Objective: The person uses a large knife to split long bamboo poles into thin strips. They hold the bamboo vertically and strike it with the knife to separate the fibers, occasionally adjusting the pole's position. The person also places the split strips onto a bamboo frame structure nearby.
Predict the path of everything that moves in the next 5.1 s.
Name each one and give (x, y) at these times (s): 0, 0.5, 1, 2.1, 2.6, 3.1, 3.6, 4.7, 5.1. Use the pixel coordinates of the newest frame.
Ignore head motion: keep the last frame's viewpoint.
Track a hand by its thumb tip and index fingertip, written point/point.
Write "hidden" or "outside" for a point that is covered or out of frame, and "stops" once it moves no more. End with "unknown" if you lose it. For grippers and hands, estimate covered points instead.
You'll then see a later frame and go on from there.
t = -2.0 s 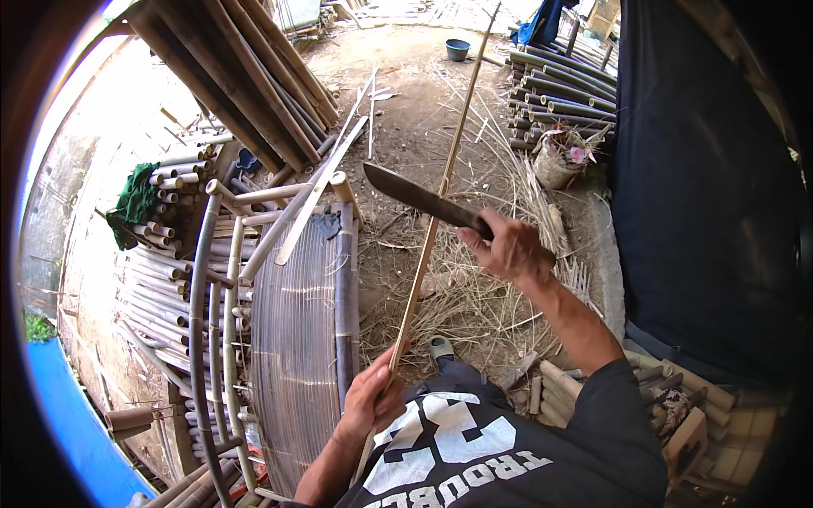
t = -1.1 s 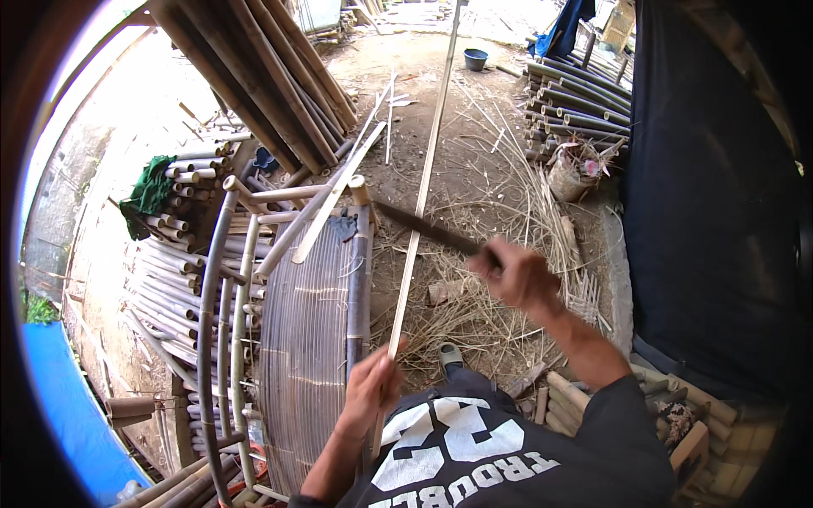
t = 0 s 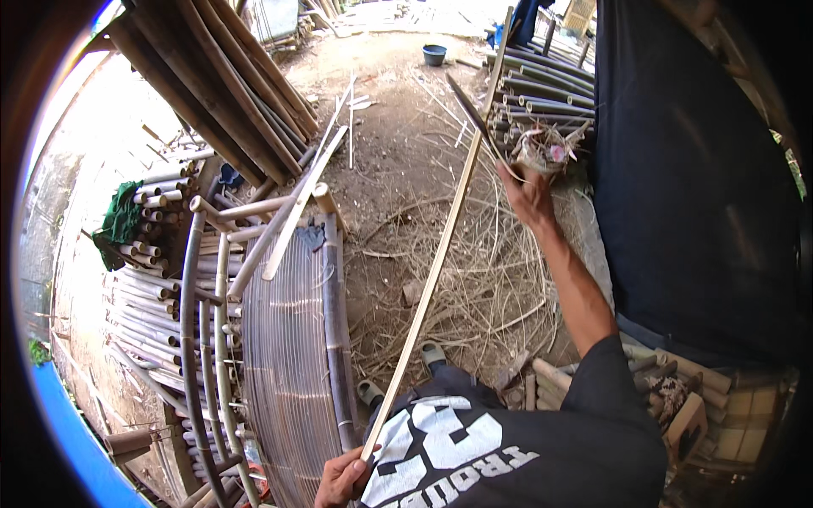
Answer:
large knife with wooden handle: (489, 140) (399, 216) (411, 251) (432, 219) (434, 221) (500, 151) (403, 271) (436, 222) (485, 161)
long thin bamboo strip: (442, 251) (395, 251) (411, 239) (394, 258) (422, 259) (439, 296) (381, 256) (417, 260) (433, 269)
left hand: (363, 461)/(377, 450) (382, 315)/(400, 305) (389, 344)/(402, 333) (372, 379)/(377, 371) (396, 378)/(396, 359) (365, 466)/(368, 455) (373, 340)/(383, 332) (397, 374)/(399, 352) (376, 435)/(385, 419)
right hand: (501, 167)/(505, 174) (391, 258)/(398, 265) (427, 268)/(445, 243) (445, 241)/(466, 238) (444, 240)/(464, 240) (514, 174)/(526, 180) (418, 292)/(435, 280) (449, 250)/(461, 253) (502, 189)/(515, 197)

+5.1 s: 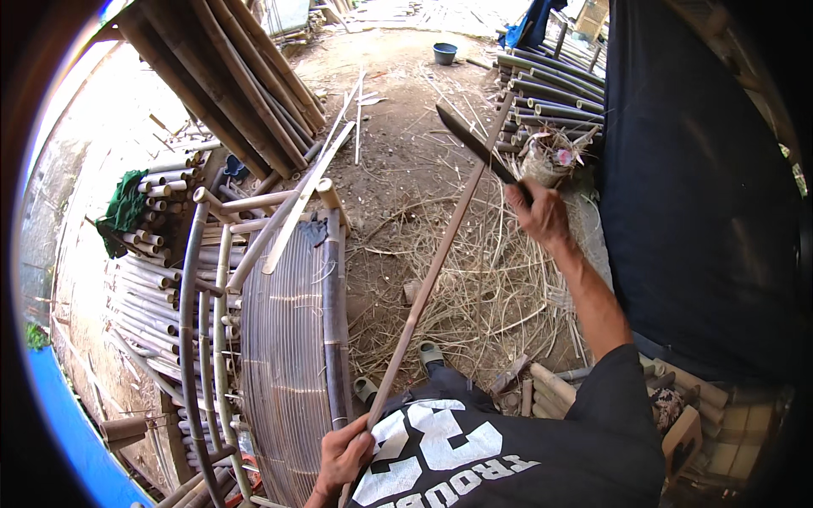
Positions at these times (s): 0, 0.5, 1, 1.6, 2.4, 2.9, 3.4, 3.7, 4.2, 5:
large knife with wooden handle: (493, 163) (553, 144) (490, 148) (397, 286) (452, 218) (391, 264) (431, 222) (457, 200) (500, 141) (487, 148)
long thin bamboo strip: (434, 269) (410, 274) (439, 276) (384, 250) (412, 267) (395, 255) (409, 267) (430, 255) (430, 284) (395, 292)
left hand: (367, 434)/(377, 418) (357, 441)/(365, 431) (376, 418)/(398, 413) (379, 340)/(377, 322) (379, 401)/(388, 389) (388, 324)/(397, 314) (390, 360)/(391, 342) (399, 386)/(402, 369) (399, 462)/(399, 451) (381, 492)/(379, 472)
right hand: (508, 192)/(522, 201) (545, 162)/(540, 178) (480, 153)/(480, 178) (409, 308)/(435, 300) (453, 225)/(457, 241) (402, 291)/(420, 288) (440, 242)/(459, 249) (466, 216)/(483, 218) (494, 153)/(505, 170) (482, 153)/(481, 176)

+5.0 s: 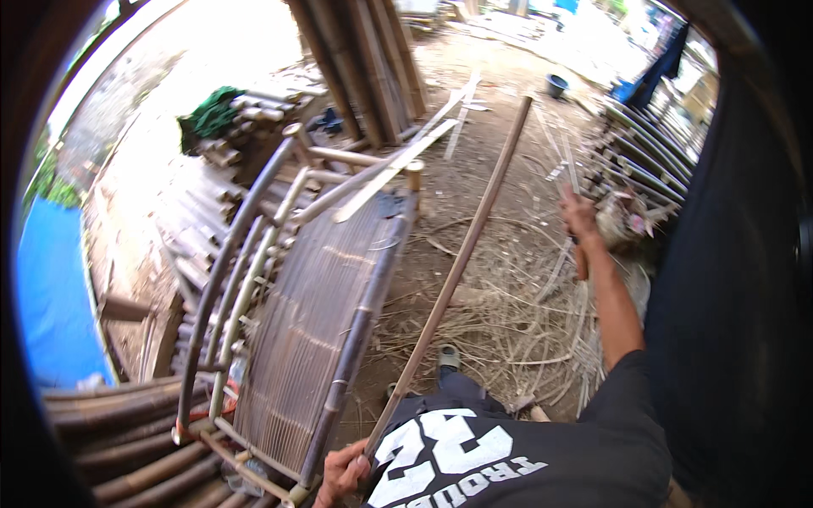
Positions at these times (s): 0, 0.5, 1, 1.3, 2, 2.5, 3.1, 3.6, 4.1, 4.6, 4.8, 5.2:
large knife with wooden handle: (573, 182) (304, 315) (289, 263) (294, 228) (291, 212) (261, 302) (254, 294) stops
long thin bamboo strip: (455, 277) (269, 322) (279, 310) (260, 286) (246, 297) (248, 357) (250, 365) (250, 351) stops
left hand: (363, 458)/(370, 438) (285, 387)/(293, 381) (291, 454)/(302, 462) (211, 382)/(214, 390) (202, 372)/(202, 376) (233, 389)/(234, 395) (240, 384)/(245, 390) (240, 362)/(247, 371) (246, 356)/(251, 368) stops
right hand: (568, 184)/(560, 206) (305, 343)/(310, 336) (283, 272)/(287, 276) (291, 236)/(296, 239) (286, 221)/(294, 225) (263, 299)/(268, 297) (252, 299)/(257, 296) stops

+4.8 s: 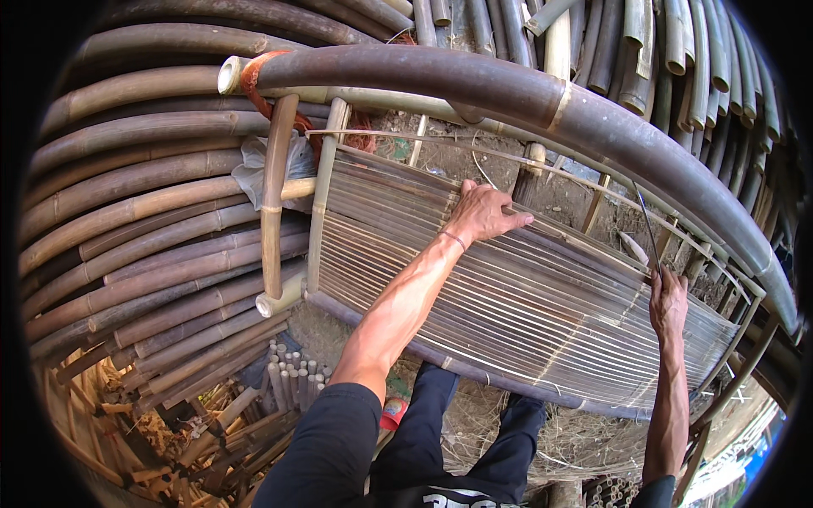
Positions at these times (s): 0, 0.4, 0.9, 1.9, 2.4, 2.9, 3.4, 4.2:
large knife with wooden handle: (654, 254) (653, 256) (650, 257) (697, 334) (696, 337) (694, 332) (633, 392) (603, 417)
long thin bamboo strip: (540, 224) (540, 225) (533, 221) (600, 251) (558, 222) (550, 224) (604, 240) (591, 238)
left hand: (530, 225)/(502, 217) (530, 225)/(502, 218) (525, 220)/(501, 212) (512, 200)/(502, 196) (507, 203)/(482, 189) (501, 206)/(479, 195) (568, 218)/(568, 205) (592, 240)/(576, 217)
right hand: (656, 273)/(658, 267) (655, 274)/(657, 268) (651, 276)/(653, 268) (692, 349)/(701, 338) (685, 347)/(699, 337) (686, 350)/(697, 335) (619, 405)/(636, 396) (587, 432)/(603, 421)

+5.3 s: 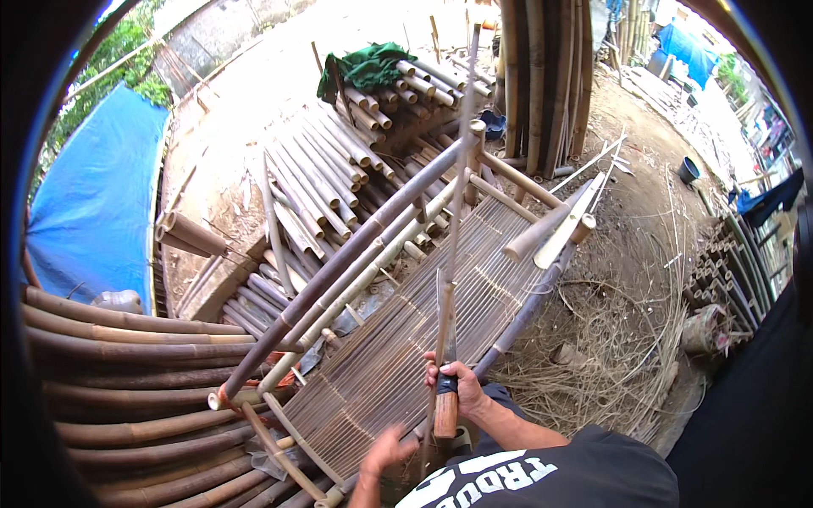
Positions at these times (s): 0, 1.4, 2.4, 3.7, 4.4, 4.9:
large knife with wooden handle: (445, 356) outside (634, 469) (634, 376) (624, 376) (593, 384)
long thin bamboo strip: (450, 273) hidden (700, 456) (673, 360) (665, 359) (626, 358)
right hand: (446, 370)/(427, 356) outside (628, 479)/(619, 486) (636, 391)/(636, 392) (627, 386)/(624, 391) (592, 390)/(590, 395)

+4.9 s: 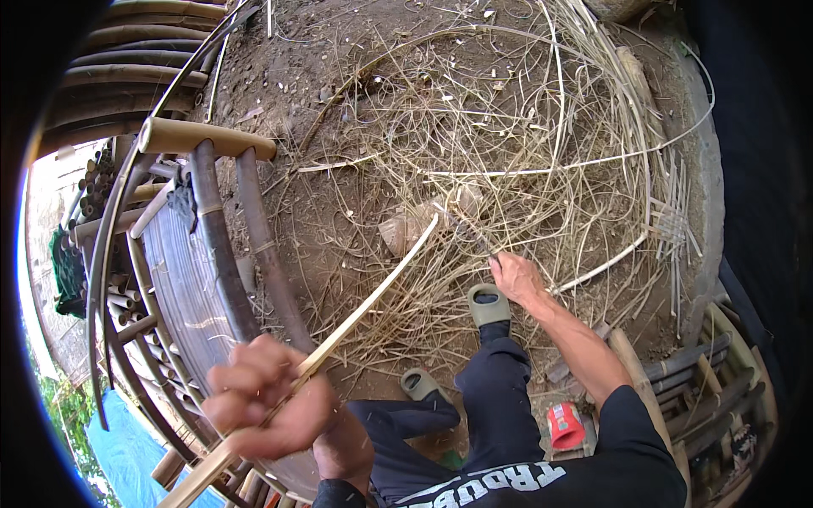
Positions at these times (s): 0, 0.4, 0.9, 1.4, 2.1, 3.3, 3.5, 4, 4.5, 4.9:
large knife with wooden handle: (486, 246) (470, 232) (463, 223) (461, 216) hidden hidden hidden hidden hidden hidden
long thin bamboo strip: (311, 363) (309, 341) (299, 305) (298, 301) hidden hidden hidden hidden hidden hidden
left hand: (223, 456)/(257, 408) (221, 452)/(243, 430) (176, 369)/(212, 374) (163, 367)/(203, 362) unknown
right hand: (494, 261)/(501, 265) (478, 249)/(485, 254) (470, 240)/(475, 243) (469, 237)/(470, 232) unknown

